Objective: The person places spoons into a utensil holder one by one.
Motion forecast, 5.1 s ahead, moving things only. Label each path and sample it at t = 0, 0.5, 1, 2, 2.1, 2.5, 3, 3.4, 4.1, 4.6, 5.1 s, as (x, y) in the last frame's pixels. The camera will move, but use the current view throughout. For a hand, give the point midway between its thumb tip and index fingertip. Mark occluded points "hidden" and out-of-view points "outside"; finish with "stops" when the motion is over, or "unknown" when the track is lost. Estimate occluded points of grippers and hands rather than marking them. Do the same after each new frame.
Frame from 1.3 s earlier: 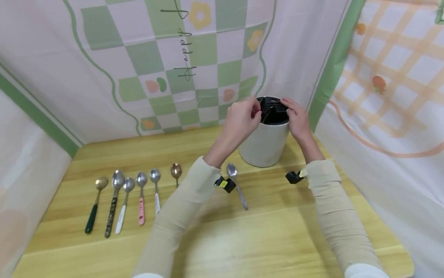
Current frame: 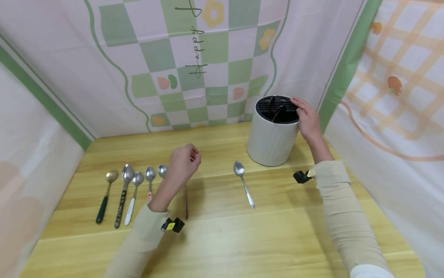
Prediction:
copper spoon: (186, 193) (186, 193) (186, 193) (187, 188) (187, 188) (189, 187) (196, 179) (200, 173) (214, 158) (231, 148) (249, 140)
left hand: (209, 156) (196, 176) (195, 190) (197, 194) (197, 193) (199, 189) (206, 182) (211, 176) (226, 165) (244, 153) (260, 144)

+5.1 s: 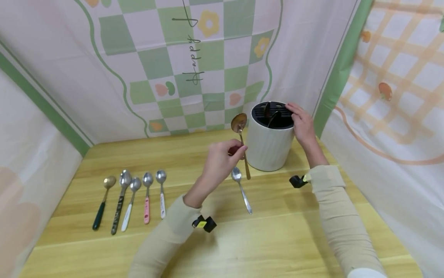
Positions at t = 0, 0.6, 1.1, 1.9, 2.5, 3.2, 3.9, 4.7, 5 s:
copper spoon: (243, 145) (262, 127) (277, 105) (278, 93) (278, 102) (282, 110) (281, 114) hidden hidden
left hand: (256, 148) (274, 130) (288, 108) (291, 97) (290, 105) (291, 110) (287, 110) (279, 116) (268, 123)

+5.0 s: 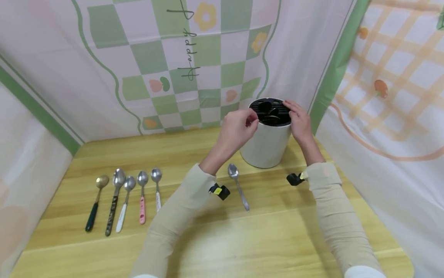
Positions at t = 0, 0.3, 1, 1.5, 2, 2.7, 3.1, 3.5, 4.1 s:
plain silver spoon: (239, 186) (239, 186) (239, 186) (239, 185) (239, 182) (240, 176) (243, 173) (247, 159) (260, 124)
left hand: (266, 120) (251, 138) (241, 160) (241, 173) (242, 165) (248, 164) (251, 163) (255, 150) (267, 115)

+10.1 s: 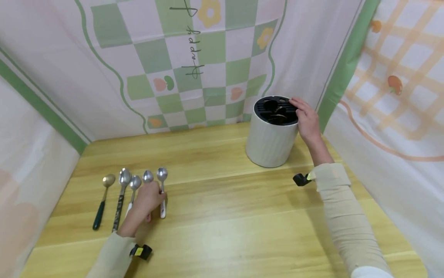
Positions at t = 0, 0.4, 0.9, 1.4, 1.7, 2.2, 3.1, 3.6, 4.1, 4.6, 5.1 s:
spoon with white patterned handle: (163, 192) (163, 189) (169, 183) (171, 178) (175, 175) (189, 159) (235, 120) (245, 107) (255, 93) (266, 91) (265, 103)
left hand: (172, 198) (175, 194) (181, 185) (189, 175) (195, 171) (208, 156) (245, 124) (256, 111) (268, 98) (277, 95) (276, 103)

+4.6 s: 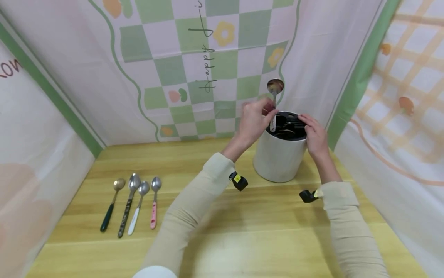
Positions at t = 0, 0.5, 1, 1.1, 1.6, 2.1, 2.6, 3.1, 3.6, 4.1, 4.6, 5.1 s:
spoon with white patterned handle: (274, 106) (274, 117) (272, 115) (272, 117) hidden hidden hidden hidden hidden hidden hidden hidden
left hand: (286, 109) (285, 117) (284, 121) (285, 121) (283, 125) (268, 136) (241, 155) (220, 169) (198, 180) (178, 191) (168, 204) (167, 210)

